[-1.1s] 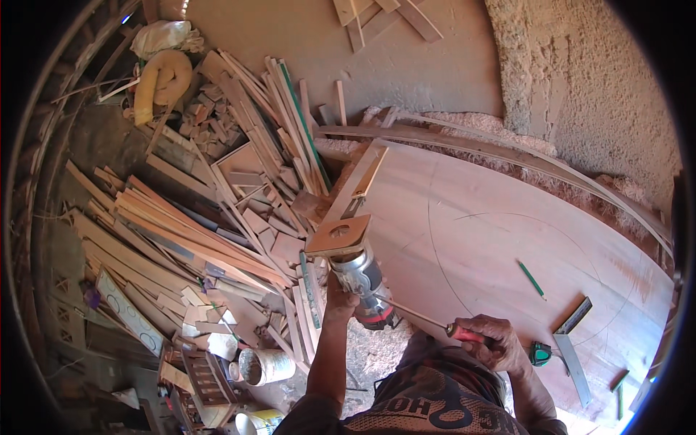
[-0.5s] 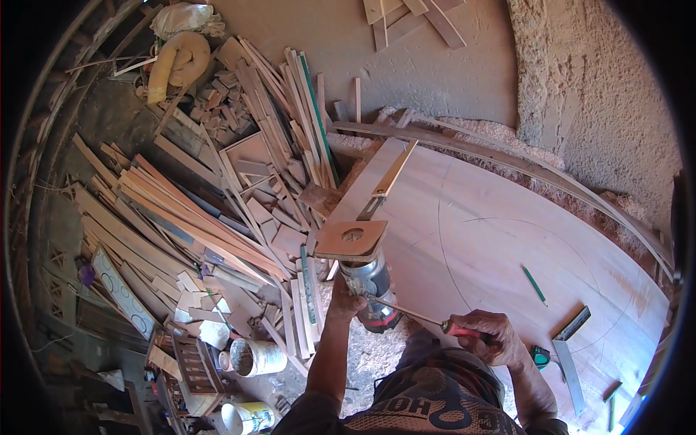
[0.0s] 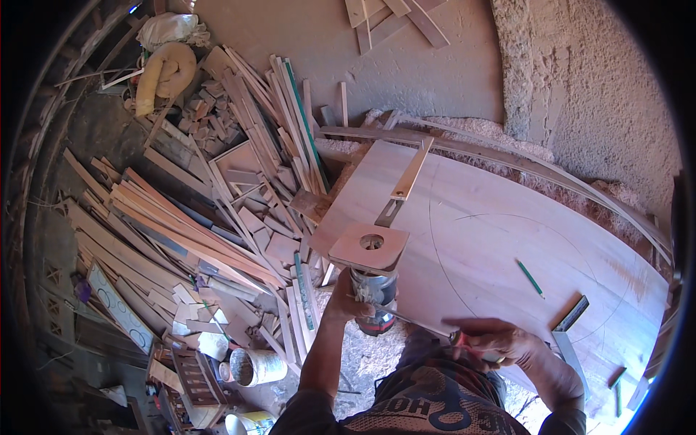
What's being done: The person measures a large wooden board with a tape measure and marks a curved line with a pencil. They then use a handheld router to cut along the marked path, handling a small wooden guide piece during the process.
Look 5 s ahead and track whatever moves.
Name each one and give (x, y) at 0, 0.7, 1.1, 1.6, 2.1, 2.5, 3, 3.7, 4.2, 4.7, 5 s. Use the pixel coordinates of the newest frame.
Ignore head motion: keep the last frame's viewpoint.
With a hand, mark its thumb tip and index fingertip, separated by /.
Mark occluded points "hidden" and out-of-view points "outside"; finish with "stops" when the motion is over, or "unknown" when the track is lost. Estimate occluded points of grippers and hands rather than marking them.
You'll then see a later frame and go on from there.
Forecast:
silver trim router motor: (375, 297) (381, 290) (381, 287) (389, 288) (406, 292) (447, 292) (455, 293) (433, 287) (455, 294) (475, 303) (476, 305)
router base with wooden guide arm: (372, 243) (384, 238) (381, 237) (385, 239) (421, 261) (464, 275) (482, 277) (548, 258) (548, 262) (554, 260) (554, 260)
red and yellow handled screwdriver: (454, 338) (461, 331) (460, 328) (459, 320) (488, 310) stops
small metal router bit: hidden hidden hidden hidden hidden hidden hidden (442, 274) (463, 277) (486, 287) (493, 288)
left hand: (374, 315)/(383, 262) (380, 307)/(386, 257) (382, 306)/(390, 256) (389, 307)/(395, 259) (415, 318)/(413, 262) (448, 315)/(444, 263) (453, 319)/(455, 267) (439, 305)/(431, 264) (455, 312)/(459, 270) (470, 318)/(483, 277) (470, 323)/(482, 281)
right hand: (472, 349)/(451, 329) (473, 343)/(460, 315) (473, 339)/(464, 317) (471, 338)/(468, 316) (489, 317)/(488, 308) (495, 282)/(496, 257) (488, 279)/(492, 258) (563, 255)/(548, 243) (555, 256)/(549, 246) (494, 288)/(490, 284) (494, 287)/(493, 288)

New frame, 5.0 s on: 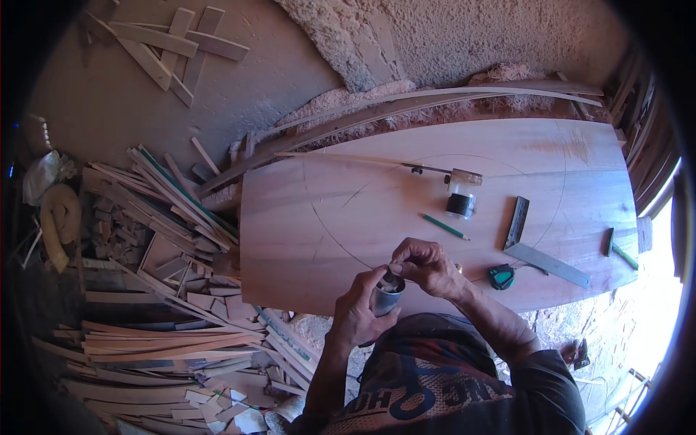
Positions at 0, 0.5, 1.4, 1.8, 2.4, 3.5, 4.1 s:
silver trim router motor: (386, 295) (374, 304) (359, 265) (355, 266) (354, 267) (349, 273) (349, 273)
small metal router bit: (395, 268) (426, 234) (413, 253) (407, 258) (402, 265) (405, 317) hidden
left hand: (397, 309)/(381, 267) (385, 316)/(372, 276) (365, 272)/(356, 241) (366, 274)/(347, 238) (364, 274)/(345, 242) (403, 310)/(404, 310) (424, 388)/(422, 387)
right hand: (394, 267)/(396, 267) (427, 230)/(424, 232) (415, 256)/(409, 246) (411, 258)/(409, 248) (405, 266)/(407, 253) (408, 324)/(411, 322) (418, 407)/(422, 404)

